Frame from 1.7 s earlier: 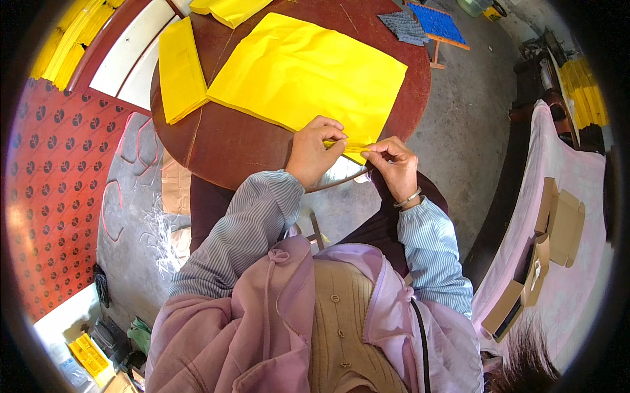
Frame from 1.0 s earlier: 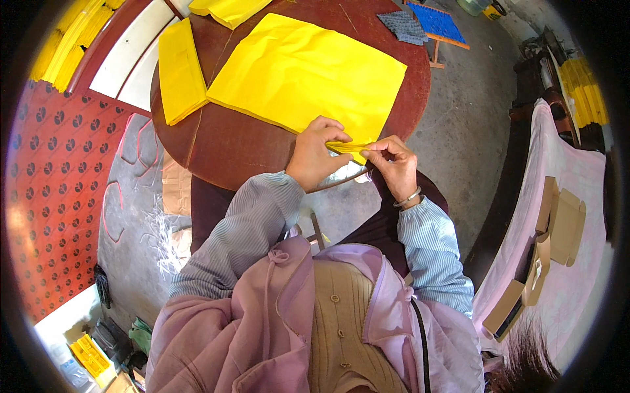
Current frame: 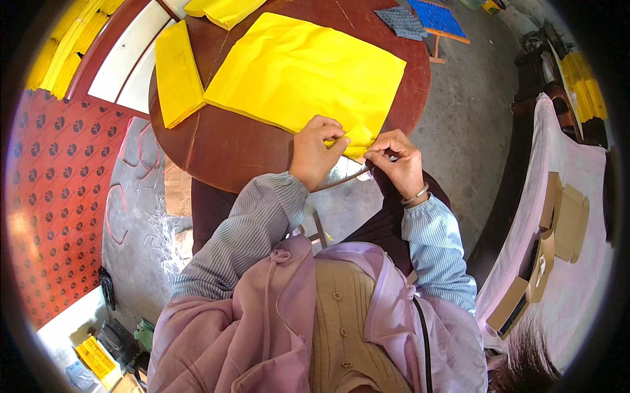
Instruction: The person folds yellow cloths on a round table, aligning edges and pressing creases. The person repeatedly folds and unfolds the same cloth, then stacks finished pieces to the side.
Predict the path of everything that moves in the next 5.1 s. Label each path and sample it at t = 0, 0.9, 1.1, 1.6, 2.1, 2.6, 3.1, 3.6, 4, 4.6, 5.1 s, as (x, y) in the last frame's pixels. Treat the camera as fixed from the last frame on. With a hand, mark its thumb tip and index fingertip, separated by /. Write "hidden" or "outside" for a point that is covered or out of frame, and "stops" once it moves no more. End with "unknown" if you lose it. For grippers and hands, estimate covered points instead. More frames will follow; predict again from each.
left hand: (345, 142)/(341, 138) (340, 155)/(338, 146) (340, 158)/(338, 149) (333, 149)/(329, 144) (334, 142)/(329, 141) (332, 154)/(336, 141) (336, 152)/(335, 140) (335, 141)/(330, 137) (334, 150)/(334, 140) (331, 146)/(333, 139) (335, 142)/(331, 137)
right hand: (368, 155)/(369, 148) (400, 42)/(403, 33) (397, 36)/(399, 32) (382, 125)/(383, 120) (357, 165)/(355, 156) (356, 156)/(359, 150) stops

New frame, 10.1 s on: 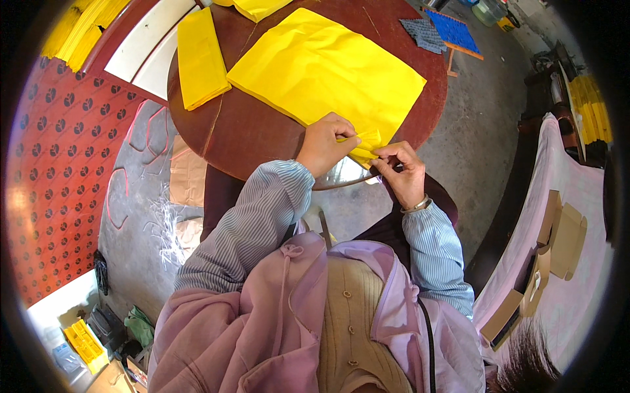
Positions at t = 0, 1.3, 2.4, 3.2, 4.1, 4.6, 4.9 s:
yellow cloth sheets: (327, 75) (334, 84) (344, 118) (342, 109) (341, 105) (346, 104) (351, 100)
left hand: (357, 142)/(352, 139) (372, 152)/(368, 145) (265, 109)/(290, 90) (274, 102)/(264, 75) (273, 100)/(259, 71) (301, 99)/(311, 81) (329, 105)/(321, 74)
right hand: (373, 161)/(379, 154) (387, 158)/(385, 144) (419, 156)/(416, 145) (421, 135)/(423, 136) (414, 129)/(417, 135) (412, 123)/(418, 125) (420, 119)/(430, 109)

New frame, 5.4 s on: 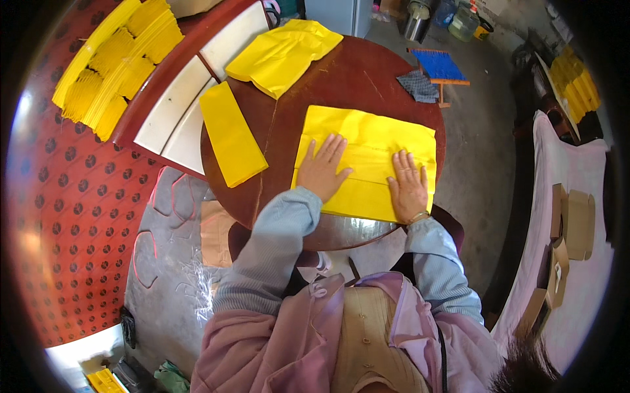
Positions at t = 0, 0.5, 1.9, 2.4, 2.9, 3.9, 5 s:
yellow cloth sheets: (366, 163) (366, 162) (382, 176) (360, 159) (362, 167) (361, 181) (359, 172)
left hand: (349, 170)/(342, 140) (340, 164)/(327, 130) (361, 169)/(362, 158) (297, 147)/(297, 147) (357, 194)/(374, 172) (337, 198)/(359, 178) (296, 189)/(296, 151)
right hand: (387, 178)/(395, 154) (390, 177)/(400, 154) (437, 148)/(429, 126) (414, 151)/(412, 148) (418, 160)/(422, 150) (415, 203)/(403, 194) (428, 189)/(424, 182)

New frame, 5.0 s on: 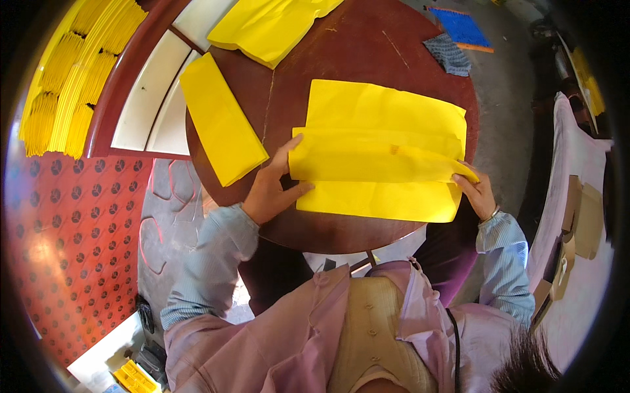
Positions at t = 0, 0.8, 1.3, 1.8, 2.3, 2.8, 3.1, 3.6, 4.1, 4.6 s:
left hand: (305, 182)/(302, 137) (300, 167)/(275, 142) (312, 175)/(286, 138) (308, 171)/(280, 142) (306, 172)/(292, 139) (347, 163)/(351, 134) (373, 166)/(363, 130) (371, 162)/(354, 126) (351, 168)/(350, 138) (345, 170)/(334, 177)
right hand: (455, 177)/(450, 168) (452, 164)/(457, 161) (446, 172)/(467, 146) (448, 171)/(465, 148) (444, 171)/(461, 148) (443, 167)/(458, 146) (442, 168)/(456, 147) (389, 160)/(395, 131) (391, 166)/(383, 141) (392, 177)/(393, 171)

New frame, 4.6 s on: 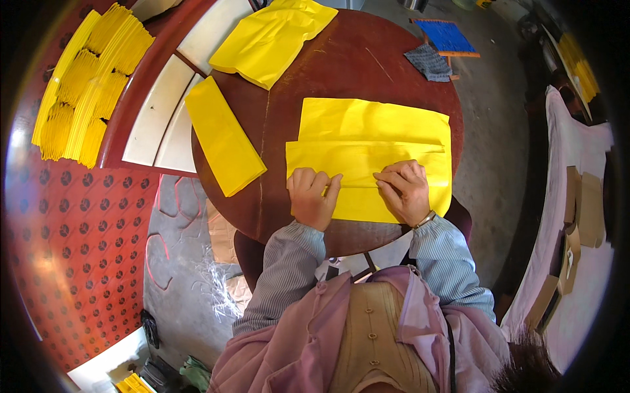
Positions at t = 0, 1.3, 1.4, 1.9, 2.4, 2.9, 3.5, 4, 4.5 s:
left hand: (337, 179)/(328, 186) (342, 180)/(350, 173) (343, 184)/(354, 176) (329, 189)/(328, 182) (341, 188)/(352, 175) (363, 189)/(359, 178) (330, 194)/(324, 191) (329, 189)/(334, 174) (351, 190)/(342, 187)
right hand: (381, 182)/(381, 177) (406, 182)/(405, 174) (391, 185)/(387, 174) (416, 188)/(420, 187) (426, 183)/(429, 178) (428, 188)/(432, 185) (423, 192)/(420, 187) (416, 190)/(419, 186) (410, 196)/(412, 190)

